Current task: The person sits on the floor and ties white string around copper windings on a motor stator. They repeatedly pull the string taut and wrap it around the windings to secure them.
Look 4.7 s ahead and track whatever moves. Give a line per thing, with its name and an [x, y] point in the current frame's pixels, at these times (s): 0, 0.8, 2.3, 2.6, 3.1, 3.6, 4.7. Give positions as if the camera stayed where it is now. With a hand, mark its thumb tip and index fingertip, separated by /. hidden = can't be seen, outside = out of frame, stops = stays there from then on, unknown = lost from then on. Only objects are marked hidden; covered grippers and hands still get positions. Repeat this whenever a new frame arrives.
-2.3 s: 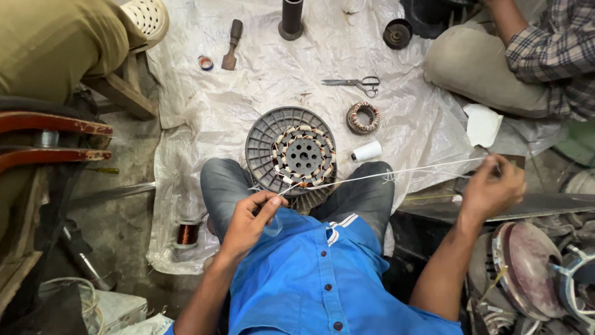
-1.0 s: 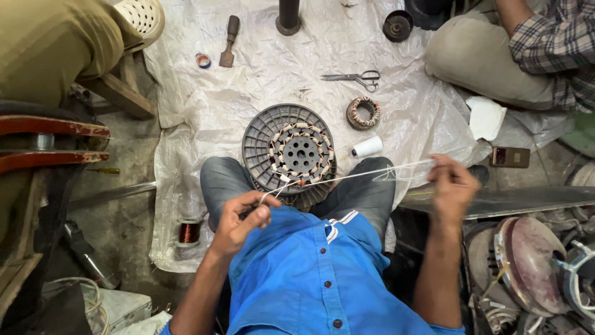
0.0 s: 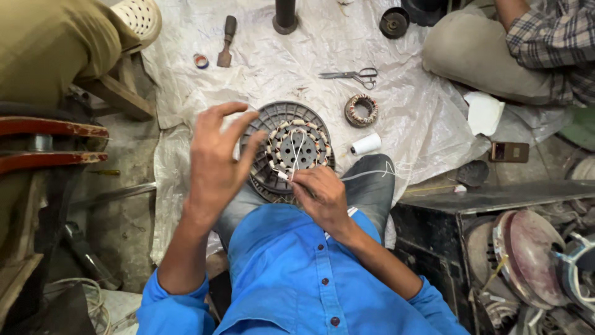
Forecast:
white string: [299, 158] [301, 167] [308, 197] [302, 193] [298, 197] [306, 218] [312, 206]
left hand: [269, 147]/[265, 130] [283, 185]/[289, 174] [298, 186]/[301, 174] [296, 186]/[300, 174] [297, 192]/[301, 183] [292, 220]/[301, 213] [307, 207]/[311, 212]
right hand: [293, 187]/[295, 180] [308, 170]/[313, 166] [307, 210]/[305, 201] [300, 210]/[298, 199] [297, 220]/[296, 212] [350, 164]/[354, 155] [327, 211]/[315, 197]

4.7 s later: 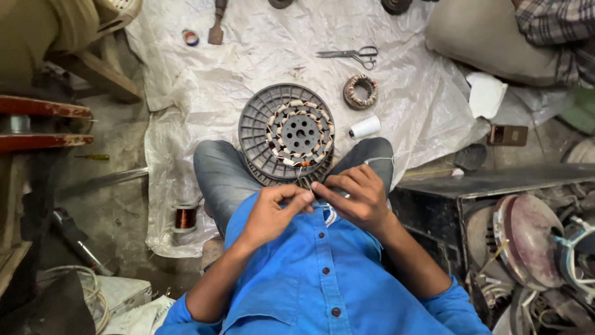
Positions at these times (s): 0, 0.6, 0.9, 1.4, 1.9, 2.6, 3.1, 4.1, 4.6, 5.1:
white string: [311, 193] [318, 199] [315, 197] [314, 196] [311, 193] [311, 185] [299, 188] [339, 181] [289, 173] [293, 193]
left hand: [307, 194]/[310, 199] [312, 195]/[310, 185] [303, 191]/[305, 190] [302, 179]/[292, 173] [296, 175]/[291, 170] [305, 180]/[302, 174] [316, 202]/[319, 188] [264, 211]/[285, 220] [228, 221]/[261, 226] [288, 200]/[308, 206]
right hand: [328, 197]/[316, 184] [323, 195]/[327, 188] [322, 197]/[324, 187] [326, 150]/[326, 147] [313, 148]/[313, 143] [313, 154]/[315, 140] [298, 270]/[289, 254] [387, 163]/[380, 155] [386, 162]/[377, 154] [376, 155]/[391, 130]

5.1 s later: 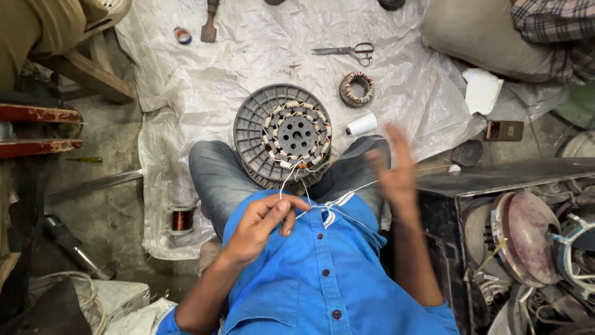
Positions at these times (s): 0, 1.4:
white string: [290, 195] [317, 169]
right hand: [374, 153]/[389, 129] [453, 128]/[453, 125]

